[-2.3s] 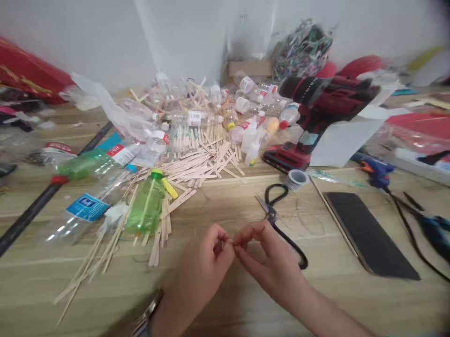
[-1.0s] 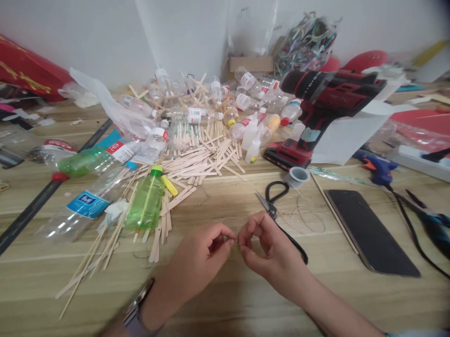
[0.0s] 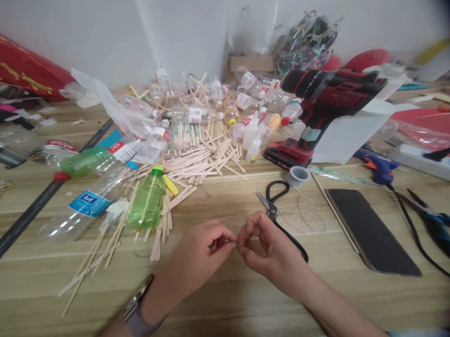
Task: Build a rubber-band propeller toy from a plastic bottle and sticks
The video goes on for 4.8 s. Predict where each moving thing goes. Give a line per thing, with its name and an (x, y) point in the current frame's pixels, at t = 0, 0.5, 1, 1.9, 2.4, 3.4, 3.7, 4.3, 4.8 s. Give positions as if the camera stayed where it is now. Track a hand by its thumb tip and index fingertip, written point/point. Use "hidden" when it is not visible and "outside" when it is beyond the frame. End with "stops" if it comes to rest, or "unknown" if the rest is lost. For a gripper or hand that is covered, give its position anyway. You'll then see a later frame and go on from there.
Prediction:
left hand: (229, 244)/(236, 248) (230, 245)/(237, 250) (230, 247)/(237, 253) (228, 253)/(225, 261) (227, 256)/(222, 261) (229, 251)/(226, 255) (231, 247)/(229, 253) (235, 241)/(233, 250) (237, 243)/(235, 249)
right hand: (245, 250)/(249, 240) (245, 250)/(250, 242) (244, 249)/(249, 242) (243, 248)/(248, 247) (241, 248)/(251, 249) (241, 247)/(235, 247) (240, 245)/(230, 243) (242, 241)/(240, 249) (242, 238)/(238, 248)

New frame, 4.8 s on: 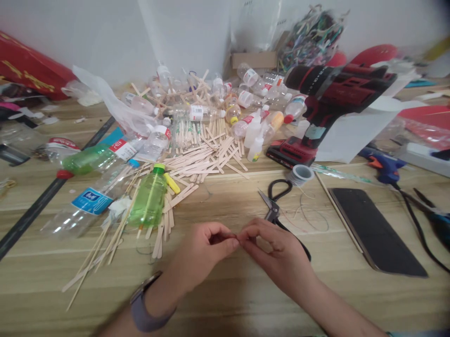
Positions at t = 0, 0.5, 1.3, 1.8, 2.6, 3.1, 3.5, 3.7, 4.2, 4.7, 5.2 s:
yellow-green plastic ring: hidden hidden hidden (240, 256) (242, 225) (240, 249) (237, 248) (236, 248) (233, 247) (233, 254) (231, 246)
left hand: (239, 241)/(237, 248) (243, 245)/(233, 246) (226, 240)/(234, 246) (232, 238)/(238, 246) (223, 226)/(206, 247) (229, 216)/(217, 245) (231, 230)/(218, 251) (231, 231)/(217, 252) (229, 227)/(215, 250) (230, 226)/(215, 250) (226, 226)/(218, 253)
right hand: (244, 237)/(240, 247) (244, 243)/(237, 252) (241, 240)/(247, 238) (236, 239)/(235, 241) (257, 232)/(267, 245) (256, 235)/(256, 257) (234, 240)/(242, 261) (234, 239)/(240, 259) (239, 229)/(238, 235) (239, 240)/(236, 252) (234, 243)/(233, 242)

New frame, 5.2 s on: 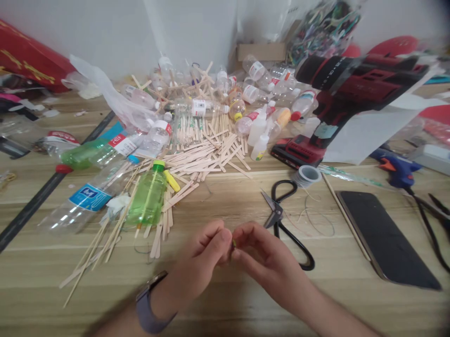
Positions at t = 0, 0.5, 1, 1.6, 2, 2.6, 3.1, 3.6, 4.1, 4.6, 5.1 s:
yellow-green plastic ring: (231, 251) (232, 246) (234, 242) (237, 256) (242, 246) (235, 234) (244, 264) (248, 276) (235, 270) (237, 265) (233, 256)
left hand: (227, 230)/(217, 257) (226, 233)/(219, 261) (230, 228)/(215, 249) (229, 229)/(213, 248) (234, 236)/(230, 227) (235, 239)/(223, 257) (235, 242)/(217, 255) (246, 258)/(213, 261) (236, 252)/(202, 256) (235, 248)/(202, 256) (227, 237)/(203, 252)
right hand: (234, 248)/(233, 246) (246, 244)/(238, 251) (243, 237)/(243, 249) (248, 240)/(247, 257) (249, 236)/(249, 250) (247, 236)/(233, 238) (247, 250)/(242, 262) (235, 257)/(242, 272) (221, 262)/(230, 267) (224, 250)/(232, 263) (224, 248)/(229, 257)

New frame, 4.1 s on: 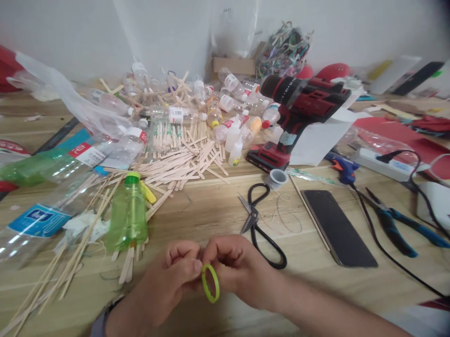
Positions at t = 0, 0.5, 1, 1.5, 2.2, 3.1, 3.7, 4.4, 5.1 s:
yellow-green plastic ring: (210, 283) (211, 278) (209, 268) (192, 250) (197, 239) hidden hidden hidden hidden
left hand: (210, 264)/(178, 273) (208, 260)/(177, 273) (202, 249)/(178, 268) (192, 234)/(179, 257) (191, 236)/(182, 258) (203, 243)/(192, 264) (202, 245)/(205, 257) (206, 242)/(213, 246) (210, 255)/(214, 258)
right hand: (196, 277)/(206, 280) (197, 264)/(208, 275) (199, 261)/(206, 269) (205, 236)/(210, 238) (207, 234)/(206, 233) (203, 241)/(209, 246) (217, 232)/(214, 238) (217, 243)/(218, 252) (214, 247)/(218, 254)

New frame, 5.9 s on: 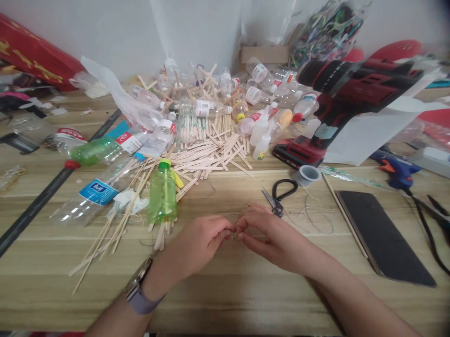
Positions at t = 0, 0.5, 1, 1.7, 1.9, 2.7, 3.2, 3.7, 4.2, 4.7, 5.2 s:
left hand: (227, 229)/(236, 239) (219, 226)/(234, 226) (226, 230)/(234, 237) (233, 236)/(235, 242) (234, 235)/(235, 240) (231, 235)/(229, 240) (230, 233)/(228, 237) (232, 238)/(229, 240) (230, 238)/(229, 239) (231, 230)/(225, 232) (229, 231)/(227, 233)
right hand: (239, 233)/(239, 241) (241, 227)/(241, 237) (238, 229)/(237, 240) (238, 228)/(241, 238) (239, 227)/(241, 237) (238, 227)/(240, 238) (237, 228)/(235, 238) (237, 228)/(236, 237) (240, 223)/(238, 231) (236, 230)/(234, 235) (239, 224)/(236, 232)

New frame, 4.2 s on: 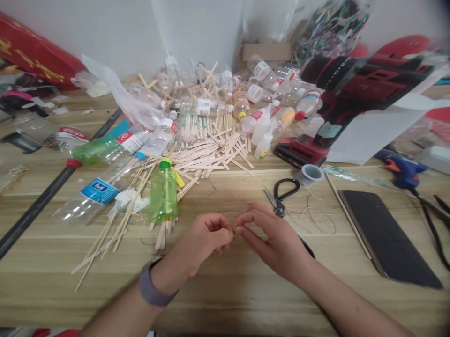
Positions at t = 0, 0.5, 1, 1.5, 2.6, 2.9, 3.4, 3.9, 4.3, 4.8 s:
yellow-green plastic ring: hidden (235, 223) hidden hidden hidden (239, 239) (245, 229) (247, 230) (241, 245) (245, 245)
left hand: (231, 237)/(230, 239) (232, 230)/(227, 231) (230, 230)/(228, 233) (232, 232)/(230, 236) (241, 240)/(235, 243) (237, 238)/(231, 240) (236, 236)/(229, 239) (232, 229)/(228, 235) stops
right hand: (241, 223)/(239, 231) (237, 230)/(235, 235) (241, 224)/(238, 232) (238, 226)/(240, 238) (234, 229)/(244, 238) (235, 225)/(237, 229) (235, 235)/(238, 237) (235, 232)/(238, 236) (239, 228)/(240, 241) (239, 225)/(239, 233)

